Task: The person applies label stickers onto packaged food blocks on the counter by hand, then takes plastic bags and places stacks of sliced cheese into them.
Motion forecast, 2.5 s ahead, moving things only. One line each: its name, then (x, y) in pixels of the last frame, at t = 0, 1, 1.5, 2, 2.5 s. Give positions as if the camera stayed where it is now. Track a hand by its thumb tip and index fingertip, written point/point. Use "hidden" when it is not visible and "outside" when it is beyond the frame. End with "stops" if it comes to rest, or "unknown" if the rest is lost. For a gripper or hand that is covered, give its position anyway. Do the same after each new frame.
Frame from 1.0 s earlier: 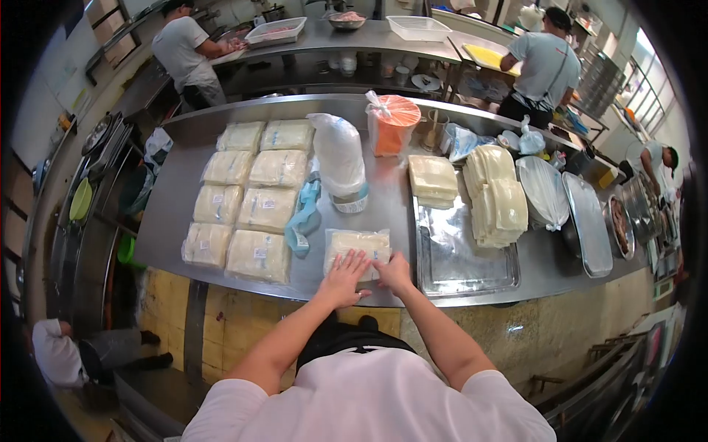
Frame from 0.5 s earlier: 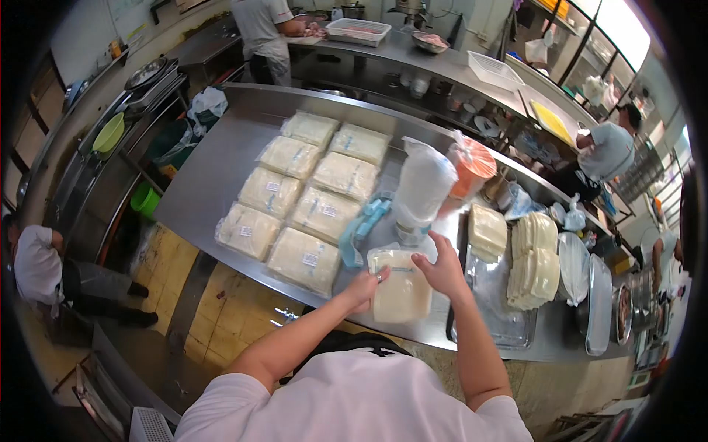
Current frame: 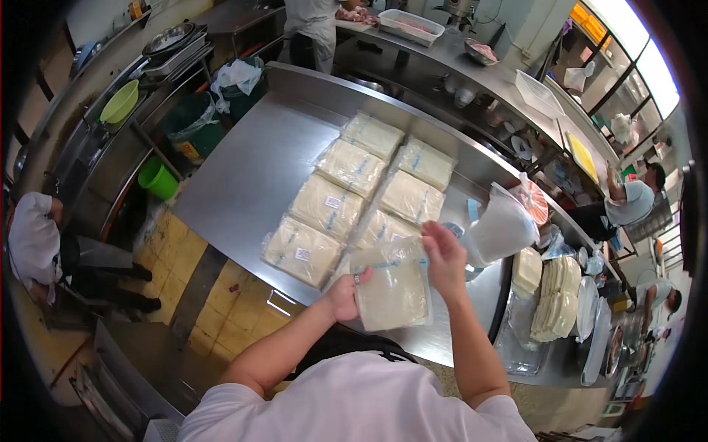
plastic-wrapped block of sliced cheese: (392, 286) (328, 204) stops
translucent plastic bag: (501, 227) (501, 227) (501, 227) (496, 227) (546, 247)
left hand: (369, 267)/(391, 272) (308, 190)/(306, 183) (336, 213)/(335, 198) (442, 263)/(445, 251) (506, 266)/(506, 263)
right hand: (422, 241)/(430, 223) (344, 208)/(359, 204) (363, 219)/(377, 208) (521, 210)/(530, 205) (612, 255)/(605, 256)

